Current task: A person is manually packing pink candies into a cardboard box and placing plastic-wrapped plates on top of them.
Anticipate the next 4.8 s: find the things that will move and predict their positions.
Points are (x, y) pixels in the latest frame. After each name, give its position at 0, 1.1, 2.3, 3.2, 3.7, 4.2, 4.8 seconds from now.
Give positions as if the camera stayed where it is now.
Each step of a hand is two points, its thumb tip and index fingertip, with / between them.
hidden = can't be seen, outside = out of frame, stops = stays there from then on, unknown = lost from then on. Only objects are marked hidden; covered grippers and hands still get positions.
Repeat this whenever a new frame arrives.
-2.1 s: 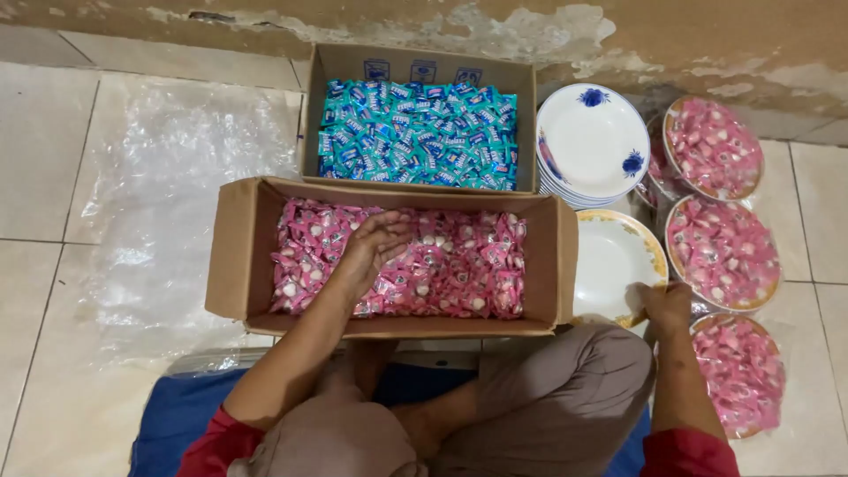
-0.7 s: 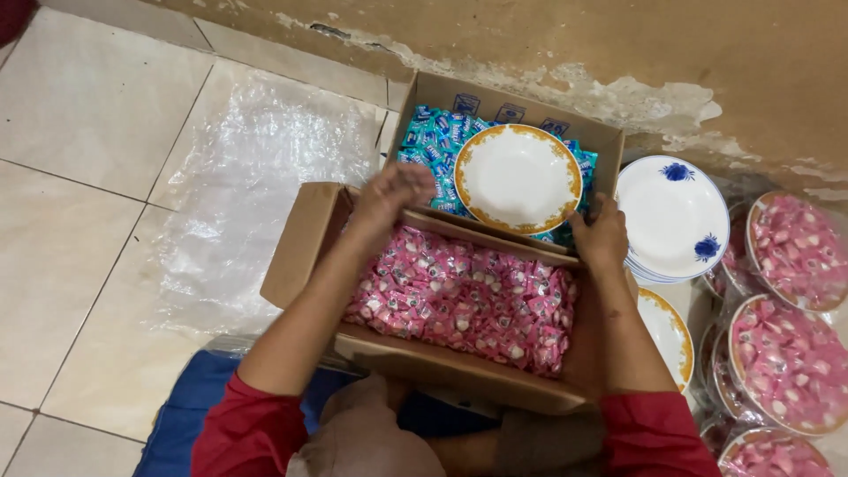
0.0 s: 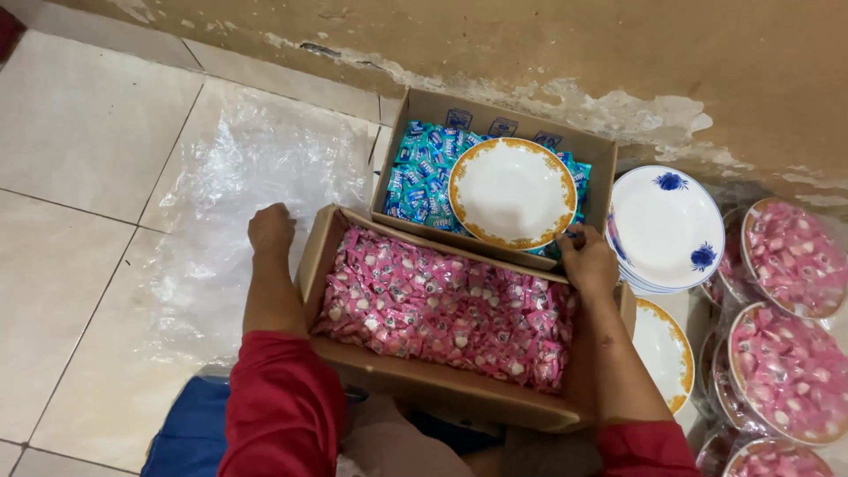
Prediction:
clear plastic bag: (252, 219) (501, 159) (533, 293) (518, 281) (526, 274) (545, 286) (552, 264)
left hand: (293, 225)/(285, 219) (407, 106)/(422, 100) (461, 293)/(473, 267) (449, 259)/(455, 249) (450, 245)/(457, 228) (500, 289)/(484, 251) (462, 243)/(489, 231)
right hand: (558, 239)/(568, 234) (606, 244)/(592, 194) (570, 310)/(600, 269) (569, 261)/(563, 258) (579, 267)/(593, 239) (610, 269)/(613, 262) (601, 270)/(606, 251)

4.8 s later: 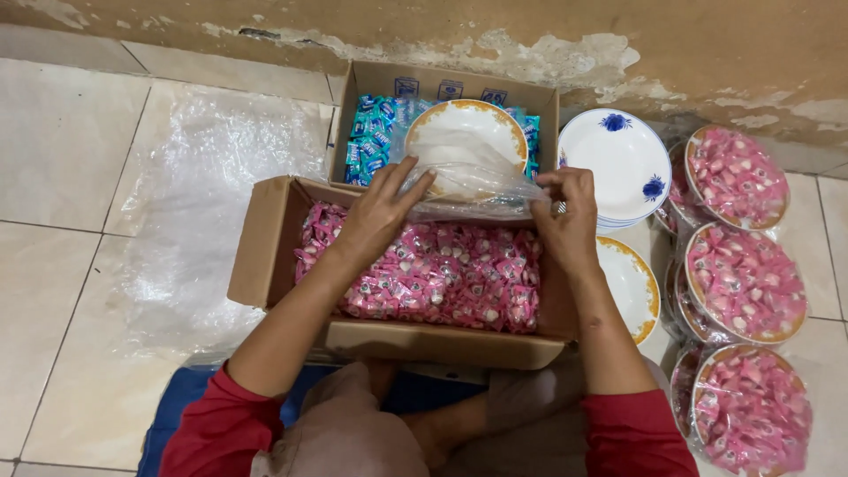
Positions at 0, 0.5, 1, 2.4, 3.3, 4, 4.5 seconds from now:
gold-rimmed white plate: (466, 150) (466, 150) (466, 150) (466, 150) (504, 148) (452, 226) (437, 180)
clear plastic bag: (474, 183) (462, 195) (462, 194) (436, 152) (412, 140) (432, 129) (401, 116)
left hand: (407, 192)/(429, 176) (391, 194)/(403, 188) (404, 170)/(403, 175) (368, 180)/(397, 122) (359, 165)/(357, 116) (388, 173)/(381, 128) (386, 174)/(367, 154)
right hand: (538, 201)/(539, 181) (535, 188)/(533, 176) (555, 182)/(543, 187) (478, 177)/(480, 135) (562, 150)/(576, 150) (530, 181)/(532, 147) (516, 173)/(519, 155)

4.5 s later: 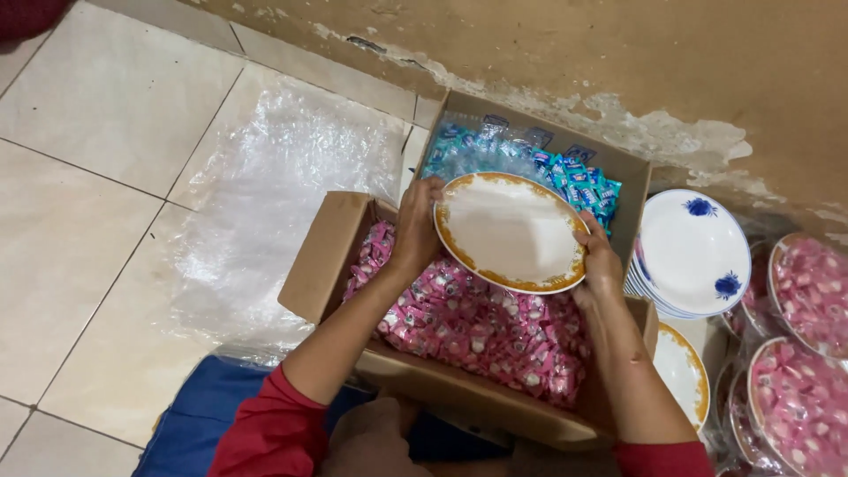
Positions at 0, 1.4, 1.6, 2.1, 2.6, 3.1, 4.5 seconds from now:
gold-rimmed white plate: (510, 233) (536, 190) (532, 215) (516, 214) (522, 191) (517, 184) (517, 196)
clear plastic bag: (488, 159) (537, 185) (533, 214) (516, 222) (521, 204) (517, 190) (514, 206)
left hand: (456, 211)/(444, 189) (465, 160)/(467, 155) (480, 221)/(474, 193) (466, 200)/(461, 203) (464, 193)/(459, 200) (481, 215)/(488, 218) (435, 308)/(460, 297)
right hand: (583, 236)/(588, 216) (632, 192)/(644, 198) (611, 215)/(613, 220) (570, 218)/(600, 222) (576, 222)/(585, 221) (521, 230)/(519, 231) (492, 344)/(488, 297)

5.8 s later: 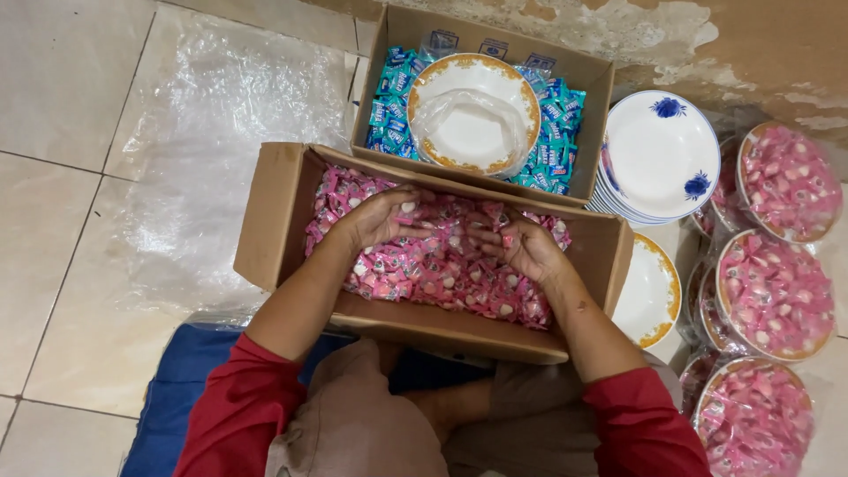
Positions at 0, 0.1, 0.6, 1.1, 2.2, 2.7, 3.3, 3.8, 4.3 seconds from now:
handful of pink candies: (412, 216) (413, 216) (427, 235) (460, 128) (460, 128) (460, 128) (460, 128) hidden hidden
handful of pink candies: (501, 235) (500, 234) (495, 250) (484, 120) (484, 120) (484, 120) (484, 120) hidden hidden
handful of pink candies: hidden hidden hidden hidden (416, 205) (415, 209) (420, 212) (474, 130) (457, 128)
handful of pink candies: hidden hidden hidden hidden (491, 228) (498, 233) (506, 238) (515, 151) (481, 128)
left hand: (420, 192)/(431, 194) (422, 191)/(430, 191) (438, 246)/(449, 233) (451, 168)/(468, 166) (416, 202)/(414, 200) (418, 206)/(417, 200) (421, 212)/(428, 203) (469, 141)/(481, 122) (424, 267)/(443, 238)
right hand: (505, 234)/(494, 204) (508, 229)/(495, 205) (492, 240)/(480, 227) (531, 158)/(522, 148) (496, 221)/(493, 213) (496, 218)/(492, 214) (504, 234)/(489, 203) (532, 144)/(530, 111) (464, 286)/(452, 253)

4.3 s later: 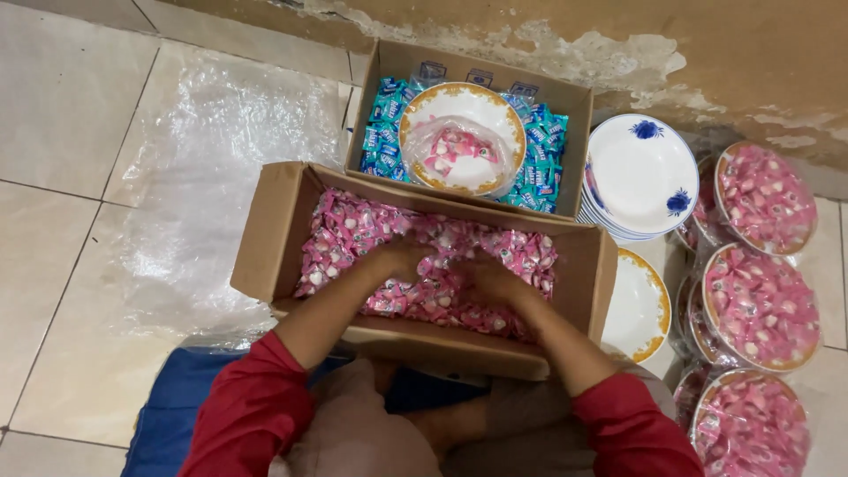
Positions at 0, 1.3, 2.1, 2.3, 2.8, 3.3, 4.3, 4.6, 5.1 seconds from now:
left hand: (420, 282)/(439, 254) (420, 230)/(423, 223) (424, 239)/(441, 225) (413, 256)/(434, 241) (412, 228)/(425, 219) (417, 231)/(425, 223) (415, 277)/(433, 252) (427, 237)/(431, 229) (414, 197)/(423, 207)
right hand: (459, 301)/(448, 268) (494, 246)/(481, 233) (475, 266)/(465, 250) (468, 275)/(462, 260) (487, 238)/(483, 229) (494, 220)/(483, 230) (469, 304)/(462, 270) (484, 263)/(478, 242) (502, 235)/(488, 228)

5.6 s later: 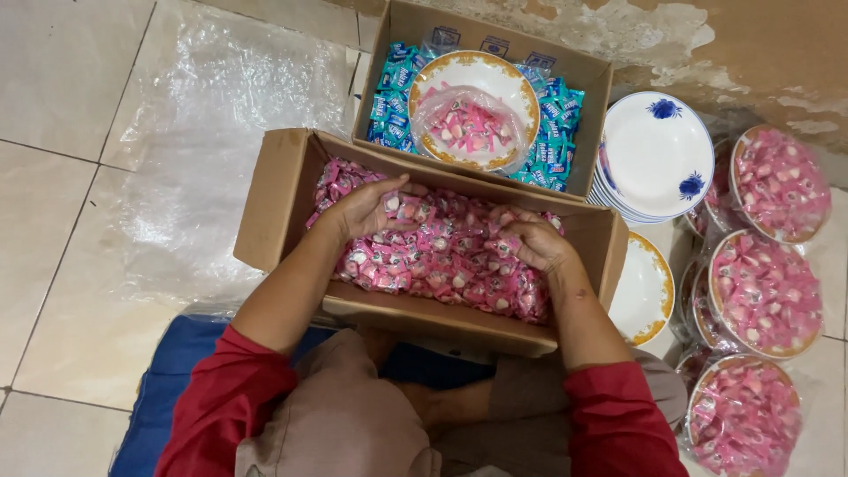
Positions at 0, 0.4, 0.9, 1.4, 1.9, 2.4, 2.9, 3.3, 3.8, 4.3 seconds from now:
handful of pink candies: (405, 208) (409, 211) (415, 223) (448, 112) hidden hidden hidden hidden hidden hidden
handful of pink candies: (505, 237) (500, 231) (499, 239) (467, 125) hidden hidden hidden hidden hidden hidden
handful of pink candies: hidden hidden hidden hidden hidden (409, 207) (408, 204) (410, 205) (423, 207) (433, 215)
handful of pink candies: hidden hidden hidden hidden hidden hidden (482, 217) (494, 220) (485, 240) (510, 228)
left hand: (406, 173)/(422, 187) (408, 177)/(424, 189) (421, 227)/(430, 212) (443, 120)/(455, 101) (408, 204)/(426, 194) (412, 218)/(419, 211) (410, 189)/(417, 180) (420, 188)/(425, 183) (428, 211)/(438, 202) (431, 212)/(444, 205)
right hand: (504, 232)/(496, 211) (509, 221)/(487, 203) (493, 238)/(482, 229) (476, 130)/(464, 113) (464, 130)/(455, 131) (468, 239)/(461, 226) (487, 192)/(480, 196) (492, 217)/(484, 217) (480, 248)/(473, 235) (513, 217)/(501, 211)

